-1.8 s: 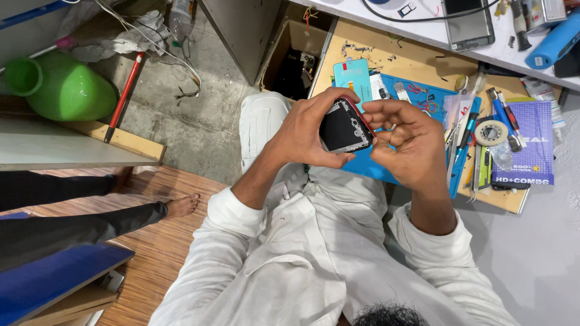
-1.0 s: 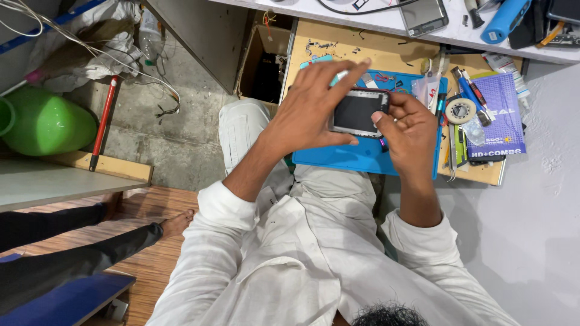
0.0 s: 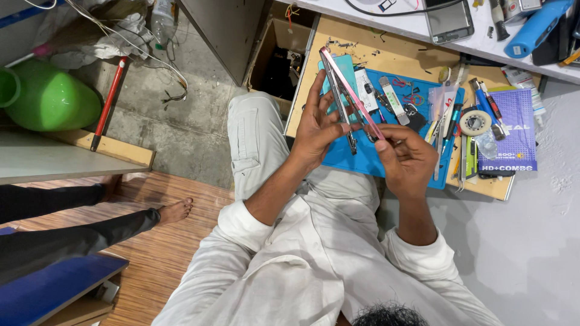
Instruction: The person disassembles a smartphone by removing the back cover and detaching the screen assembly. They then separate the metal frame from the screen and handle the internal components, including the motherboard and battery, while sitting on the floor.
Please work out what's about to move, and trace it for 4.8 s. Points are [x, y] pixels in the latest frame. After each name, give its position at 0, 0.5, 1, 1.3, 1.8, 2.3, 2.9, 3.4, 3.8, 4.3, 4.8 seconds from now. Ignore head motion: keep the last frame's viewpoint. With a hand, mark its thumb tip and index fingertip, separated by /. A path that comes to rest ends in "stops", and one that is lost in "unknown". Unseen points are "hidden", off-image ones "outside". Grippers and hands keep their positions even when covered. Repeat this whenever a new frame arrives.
smartphone body with orange flex cable: [340, 102] [326, 110] [288, 118] [271, 119] [273, 119] [262, 129] [265, 137] [266, 134] [267, 134] [266, 135] [272, 135]
red phone rim frame: [352, 95] [378, 85] [424, 92] [445, 90] [415, 108] [412, 106] [400, 104] stops
teal replacement screen panel: [343, 86] [343, 86] [343, 86] [343, 86] [343, 86] [343, 86] [343, 86] [343, 86] [343, 86] [364, 90] [374, 89]
left hand: [347, 128]/[323, 70] [315, 125]/[333, 80] [275, 127]/[298, 91] [256, 130]/[274, 95] [243, 119]/[272, 90] [238, 130]/[262, 102] [246, 141]/[267, 114] [249, 137]/[268, 111] [252, 138]/[271, 110] [249, 141]/[267, 113] [254, 139]/[271, 110]
right hand: [380, 141]/[380, 131] [427, 121]/[419, 119] [474, 129]/[463, 126] [482, 129]/[480, 124] [424, 132]/[432, 126] [407, 140]/[416, 130] [356, 143]/[361, 140] [359, 148]/[362, 144] [339, 145]/[348, 146] [338, 130]/[364, 105] [343, 124]/[372, 96]

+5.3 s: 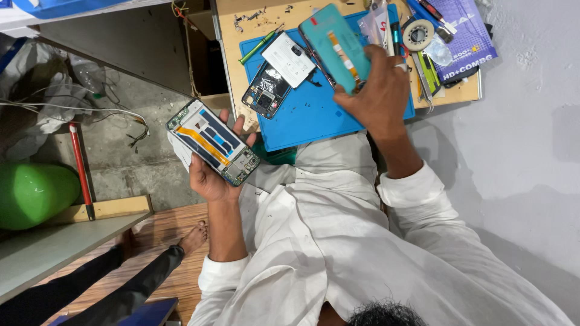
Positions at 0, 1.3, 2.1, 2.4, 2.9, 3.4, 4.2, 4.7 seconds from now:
smartphone body with orange flex cable: [213, 142] [212, 119] [226, 120] [242, 106] [246, 110] [255, 101] [255, 108] [253, 110]
teal replacement screen panel: [337, 51] [329, 59] stops
left hand: [192, 155]/[205, 115] [164, 133]/[208, 88] [200, 143]/[231, 99] [273, 159]/[267, 136] [274, 158]/[268, 138] [268, 172]/[266, 137] [268, 163]/[266, 142] [277, 162]/[268, 149]
right hand: [340, 86]/[366, 48] [273, 144]/[281, 110] [251, 158]/[251, 143] [272, 146]/[274, 129] [282, 149]/[274, 135] [289, 138]/[281, 118] [282, 147]/[283, 136] [281, 147]/[282, 136]

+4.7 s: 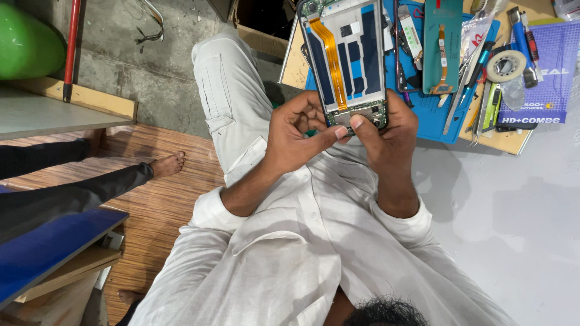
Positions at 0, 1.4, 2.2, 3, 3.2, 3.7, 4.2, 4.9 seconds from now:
smartphone body with orange flex cable: [344, 62] [324, 70] [322, 79] [338, 127] [334, 124] [326, 114] [325, 117] [325, 126]
left hand: [340, 128]/[338, 110] [324, 104]/[319, 79] [306, 93]/[306, 76] [338, 108]/[336, 117] [340, 98]/[333, 115] [331, 90]/[336, 97] [329, 92]/[333, 103] [331, 103]/[331, 115]
right hand: [354, 113]/[356, 103] [352, 116]/[353, 103] [355, 116]/[356, 104] [353, 98]/[361, 60] [344, 93]/[362, 60] [341, 109]/[348, 99] [340, 111]/[345, 101] [339, 116]/[344, 110]

